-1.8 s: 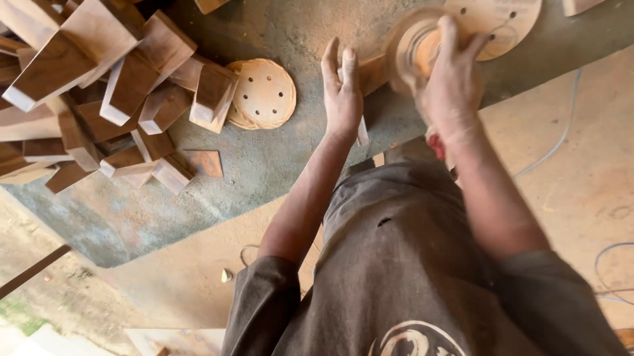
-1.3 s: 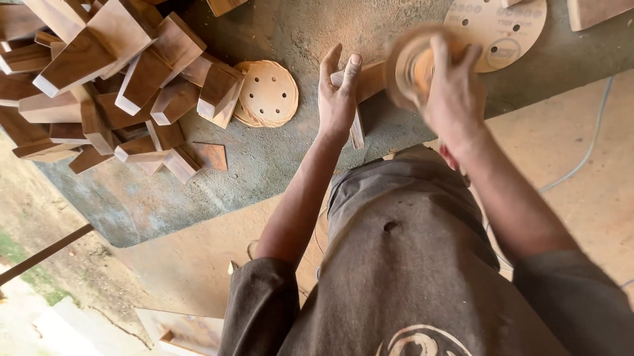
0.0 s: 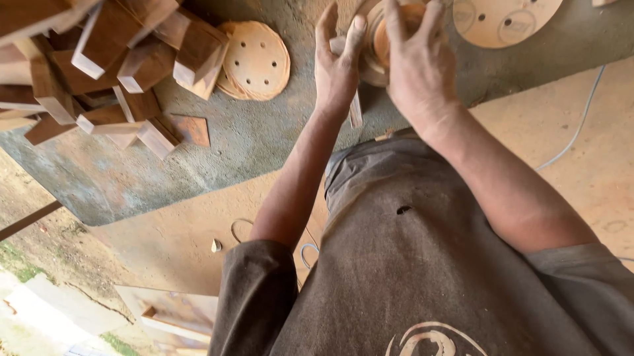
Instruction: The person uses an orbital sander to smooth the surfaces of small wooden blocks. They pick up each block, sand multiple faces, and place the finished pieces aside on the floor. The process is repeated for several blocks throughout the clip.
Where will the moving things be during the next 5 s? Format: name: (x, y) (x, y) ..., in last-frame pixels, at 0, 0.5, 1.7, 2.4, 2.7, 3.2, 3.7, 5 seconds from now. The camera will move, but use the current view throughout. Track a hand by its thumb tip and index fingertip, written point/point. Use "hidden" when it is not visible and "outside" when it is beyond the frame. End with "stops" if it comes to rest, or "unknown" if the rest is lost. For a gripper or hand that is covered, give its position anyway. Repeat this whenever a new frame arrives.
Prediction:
orange orbital sander: (396, 42) (404, 66) (429, 71) (419, 72) (430, 19) (496, 22) (526, 72) (405, 72)
wooden block with tapered leg: (357, 69) (358, 73) (370, 69) (369, 62) (373, 56) (370, 42) (352, 102) (359, 78)
left hand: (359, 25)/(329, 1) (366, 31)/(335, 2) (383, 30)/(349, 6) (383, 22)/(355, 3) (380, 23)/(353, 4) (350, 38)/(351, 9) (340, 136)/(316, 94) (359, 101)/(348, 71)
right hand: (406, 49)/outside (391, 95)/(416, 40) (423, 94)/(450, 25) (410, 102)/(429, 30) (419, 50)/outside (467, 46)/outside (510, 93)/(572, 49) (398, 101)/(416, 28)

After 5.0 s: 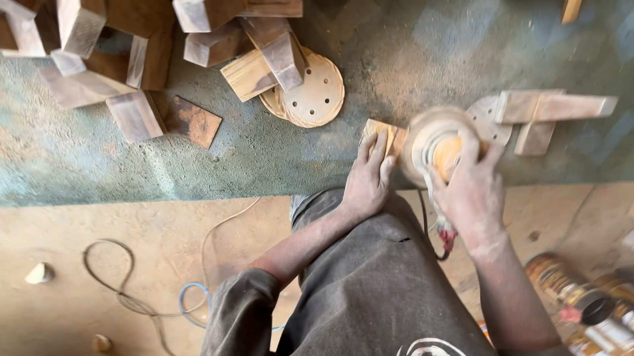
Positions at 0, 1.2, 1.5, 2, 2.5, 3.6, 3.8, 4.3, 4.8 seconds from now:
orange orbital sander: (444, 153) (441, 177) (460, 173) (480, 184) (457, 178) (484, 174) (461, 168) (434, 171) (488, 201)
wooden block with tapered leg: (394, 141) (393, 144) (399, 147) (405, 150) (398, 148) (401, 143) (402, 143) (392, 138) (368, 140)
left hand: (392, 159)/(382, 133) (375, 153)/(369, 127) (382, 156)/(375, 130) (382, 159)/(379, 133) (381, 158)/(378, 131) (374, 152)/(370, 124) (386, 153)/(383, 129) (386, 154)/(382, 127) (366, 171)/(334, 127)
right hand: (428, 170)/(465, 129) (439, 201)/(449, 161) (457, 201)/(468, 152) (478, 215)/(487, 170) (462, 215)/(462, 172) (477, 203)/(499, 158) (460, 197)/(465, 152) (442, 197)/(445, 163) (471, 216)/(520, 197)

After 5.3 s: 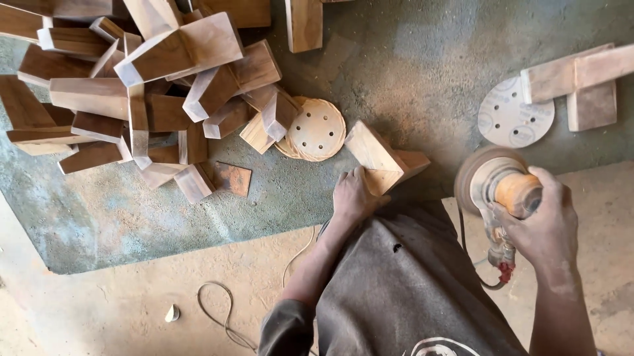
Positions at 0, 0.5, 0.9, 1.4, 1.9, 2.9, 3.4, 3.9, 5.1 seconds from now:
orange orbital sander: (505, 189) (477, 169) (440, 150) (445, 183) (439, 135) (477, 153) (509, 159) (524, 161) (580, 166)
wooden block with tapered leg: (384, 160) (400, 148) (397, 134) (403, 132) (398, 130) (416, 140) (420, 137) (411, 141) (419, 146)
left hand: (388, 199)/(362, 172) (386, 164)/(380, 139) (387, 156)/(385, 131) (391, 167)/(387, 128) (393, 163)/(384, 130) (397, 170)/(389, 133) (396, 167)/(388, 131) (388, 162)/(382, 137) (390, 140)/(393, 122)
right hand: (490, 208)/(538, 169) (464, 198)/(499, 145) (437, 171)/(450, 125) (446, 204)/(458, 160) (448, 147)/(442, 115) (491, 178)/(469, 145) (527, 189)/(511, 145) (516, 188)/(540, 126) (563, 185)/(614, 130)

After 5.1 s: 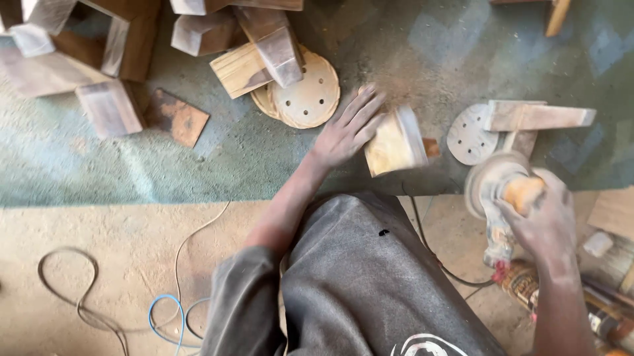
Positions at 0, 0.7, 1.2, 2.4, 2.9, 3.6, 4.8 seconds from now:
orange orbital sander: (510, 191) (389, 136) (384, 106) (413, 104) (404, 112) (406, 127) (425, 131)
wooden block with tapered leg: (398, 141) (352, 97) (340, 101) (340, 109) (339, 108) (347, 107) (360, 106)
left hand: (367, 128)/(385, 110) (379, 108)/(337, 81) (363, 102)/(322, 81) (340, 108)/(305, 88) (341, 102)/(302, 83) (346, 103)/(307, 80) (364, 99)/(321, 78)
right hand: (495, 203)/(540, 168) (379, 155)/(407, 111) (379, 124)/(400, 85) (409, 120)/(410, 89) (407, 131)/(404, 99) (398, 147)/(416, 104) (417, 145)/(434, 102)

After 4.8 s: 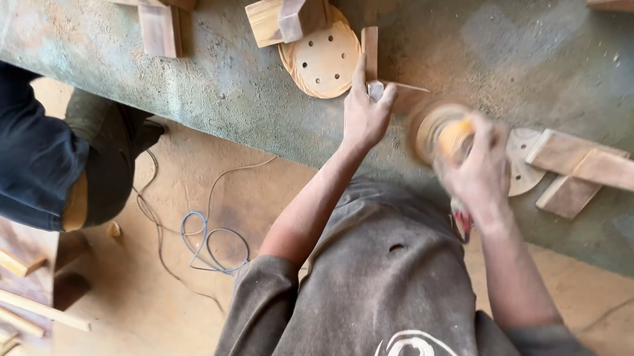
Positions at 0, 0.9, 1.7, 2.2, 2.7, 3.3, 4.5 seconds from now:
orange orbital sander: (448, 138) (479, 163) (448, 114) (431, 138) (487, 179) (486, 180) (506, 176)
wooden block with tapered leg: (388, 91) (394, 82) (400, 96) (393, 93) (400, 93) (398, 90) (400, 116)
left hand: (393, 85)/(357, 51) (380, 130)/(361, 85) (403, 78)/(385, 50) (382, 72)/(372, 56) (392, 123)/(374, 82) (369, 118)/(366, 100) (371, 143)/(362, 113)
right hand: (435, 151)/(468, 109) (458, 169)/(507, 142) (429, 136)/(468, 94) (418, 157)/(447, 120) (466, 188)/(519, 176) (465, 190)/(518, 176) (484, 190)/(541, 175)

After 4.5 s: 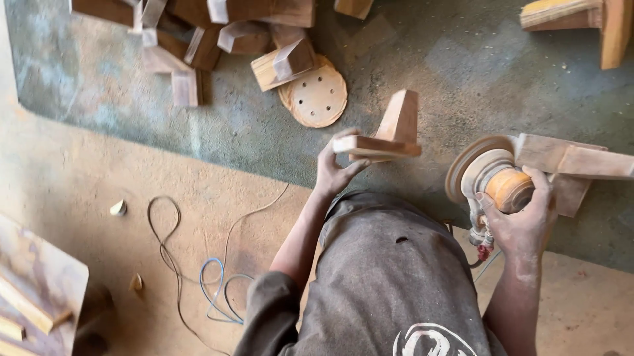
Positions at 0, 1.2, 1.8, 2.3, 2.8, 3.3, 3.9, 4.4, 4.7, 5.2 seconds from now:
orange orbital sander: (495, 180) (420, 170) (397, 169) (555, 192) (436, 174) (426, 164) (433, 160) (458, 162) (467, 166) (508, 177)
wooden block with tapered leg: (388, 136) (406, 118) (466, 140) (440, 158) (449, 128) (455, 120) (461, 113) (446, 131) (445, 134) (444, 138)
left hand: (366, 163)/(355, 138) (370, 157)/(371, 135) (396, 181)/(401, 165) (380, 174)/(396, 157) (394, 164)/(402, 143) (397, 162)/(402, 140) (393, 163)/(401, 143) (390, 165)/(402, 144) (391, 166)/(401, 144) (384, 162)/(394, 143)
right hand: (478, 196)/(526, 174) (410, 187)/(441, 150) (390, 194)/(407, 157) (504, 245)/(581, 224) (426, 196)/(455, 163) (413, 191)/(448, 148) (416, 192)/(461, 156) (443, 191)/(486, 148) (451, 193)/(494, 151) (490, 198)/(550, 160)

